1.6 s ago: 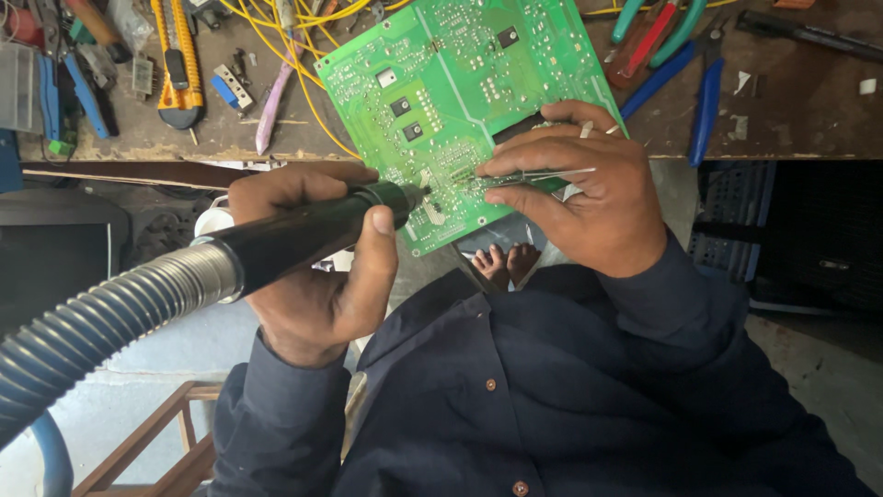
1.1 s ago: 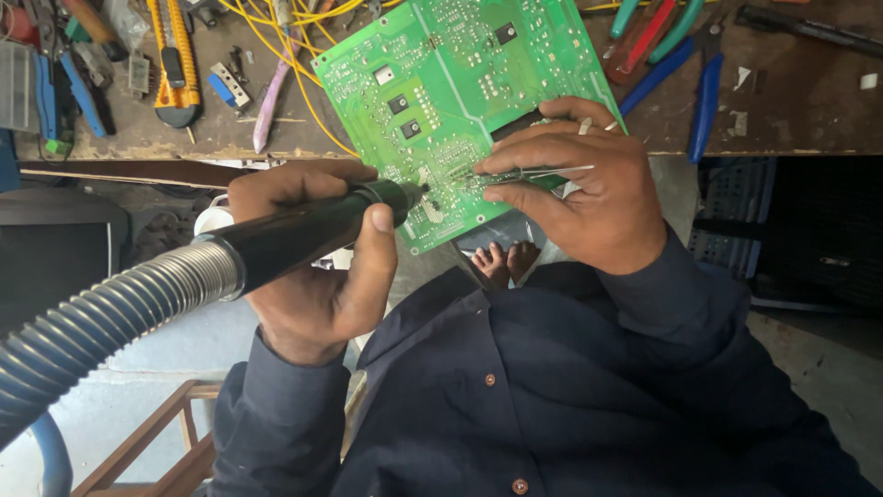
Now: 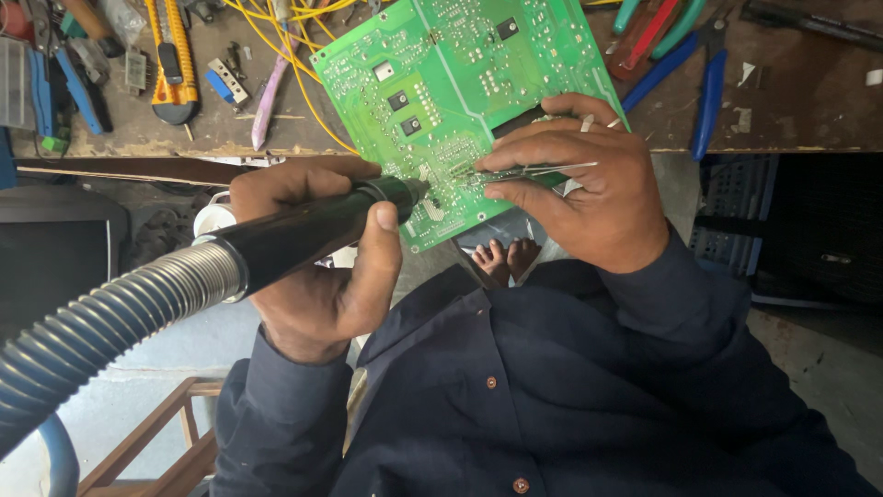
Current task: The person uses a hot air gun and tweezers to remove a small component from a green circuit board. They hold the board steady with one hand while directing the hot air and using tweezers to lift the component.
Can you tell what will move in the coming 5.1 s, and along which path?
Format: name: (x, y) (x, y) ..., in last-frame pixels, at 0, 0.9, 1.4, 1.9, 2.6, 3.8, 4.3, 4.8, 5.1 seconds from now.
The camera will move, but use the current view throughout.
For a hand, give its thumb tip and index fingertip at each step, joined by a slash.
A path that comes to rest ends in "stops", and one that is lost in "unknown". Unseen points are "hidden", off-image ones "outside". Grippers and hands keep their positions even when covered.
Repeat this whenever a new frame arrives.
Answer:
left hand: (385, 211)/(326, 190) (391, 209)/(329, 185) (388, 208)/(327, 183) (391, 210)/(332, 190) (394, 206)/(333, 184) (391, 209)/(330, 183) (388, 208)/(327, 188) (399, 200)/(335, 166) (388, 207)/(328, 184)

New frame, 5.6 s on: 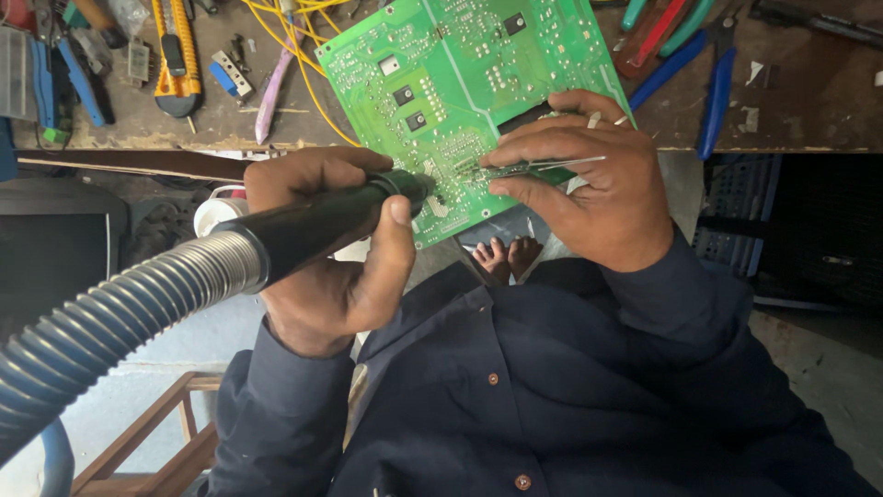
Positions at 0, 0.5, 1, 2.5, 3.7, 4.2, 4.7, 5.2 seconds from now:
black hot air gun with ribbed hose: (284, 243) (274, 244) (281, 248) (330, 206) (317, 217) stops
left hand: (399, 207)/(340, 180) (391, 205)/(329, 177) (397, 210)/(338, 183) (409, 183)/(359, 149) (402, 188)/(348, 158) stops
right hand: (495, 189)/(497, 162) (495, 191)/(498, 165) (494, 191)/(498, 165) (496, 174)/(497, 143) stops

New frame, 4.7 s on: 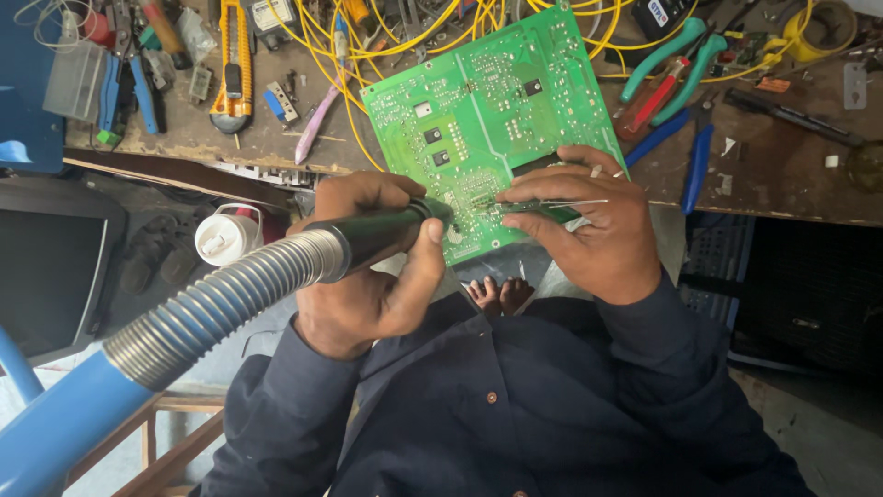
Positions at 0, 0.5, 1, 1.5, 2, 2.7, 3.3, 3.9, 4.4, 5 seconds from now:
black hot air gun with ribbed hose: (359, 243) (354, 241) (352, 245) (354, 245) (352, 245) (345, 246) stops
metal tweezers: (541, 204) (542, 204) (543, 205) (541, 201) (521, 193) stops

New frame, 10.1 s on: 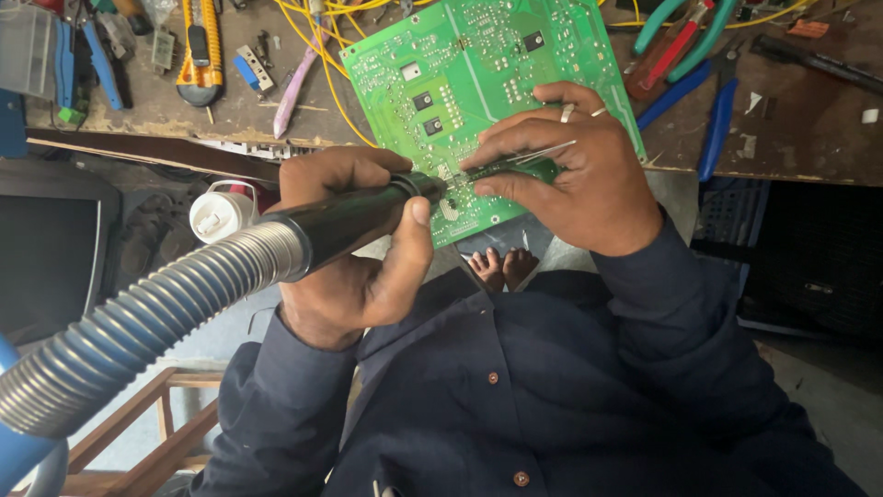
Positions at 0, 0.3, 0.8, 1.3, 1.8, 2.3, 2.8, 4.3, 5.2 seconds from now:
metal tweezers: (512, 160) (512, 160) (513, 158) (523, 155) (518, 157) (517, 157) (517, 157) (535, 144) (527, 149)
right hand: (478, 197)/(476, 166) (478, 194)/(477, 167) (478, 191)/(478, 169) (485, 190)/(486, 161) (482, 193)/(478, 166) (480, 194)/(479, 166) (480, 194)/(480, 168) (494, 173)/(495, 150) (488, 179)/(488, 153)

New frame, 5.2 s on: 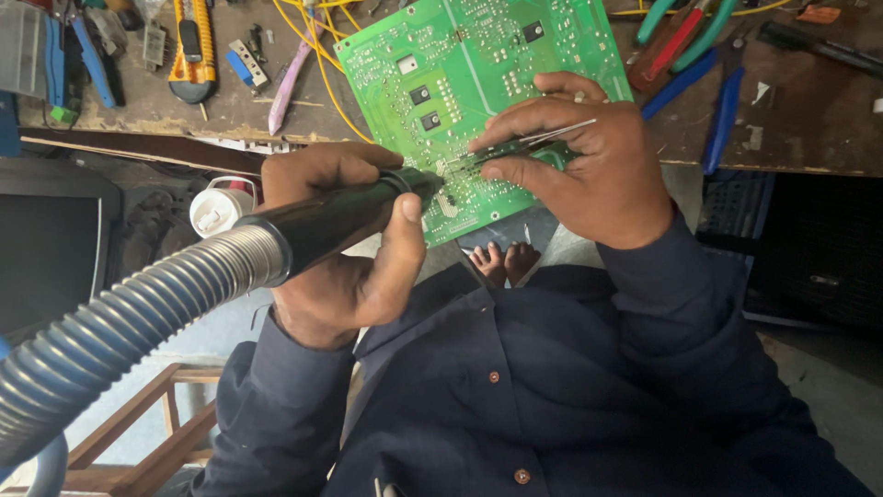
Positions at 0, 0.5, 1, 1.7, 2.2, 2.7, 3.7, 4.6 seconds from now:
metal tweezers: (526, 142) (524, 144) (522, 147) (522, 147) (523, 148) (522, 150) (518, 159) (520, 159)
left hand: (413, 204)/(354, 176) (415, 206)/(357, 179) (413, 207)/(357, 173) (421, 202)/(365, 170) (415, 207)/(360, 173) (422, 206)/(368, 172) (421, 208)/(366, 173) (421, 212)/(373, 185)
right hand: (486, 173)/(485, 146) (486, 175)/(486, 148) (483, 178)/(484, 151) (482, 179)/(484, 151) (484, 181)/(484, 155) (483, 184)/(484, 154) (480, 193)/(480, 165) (481, 191)/(485, 167)

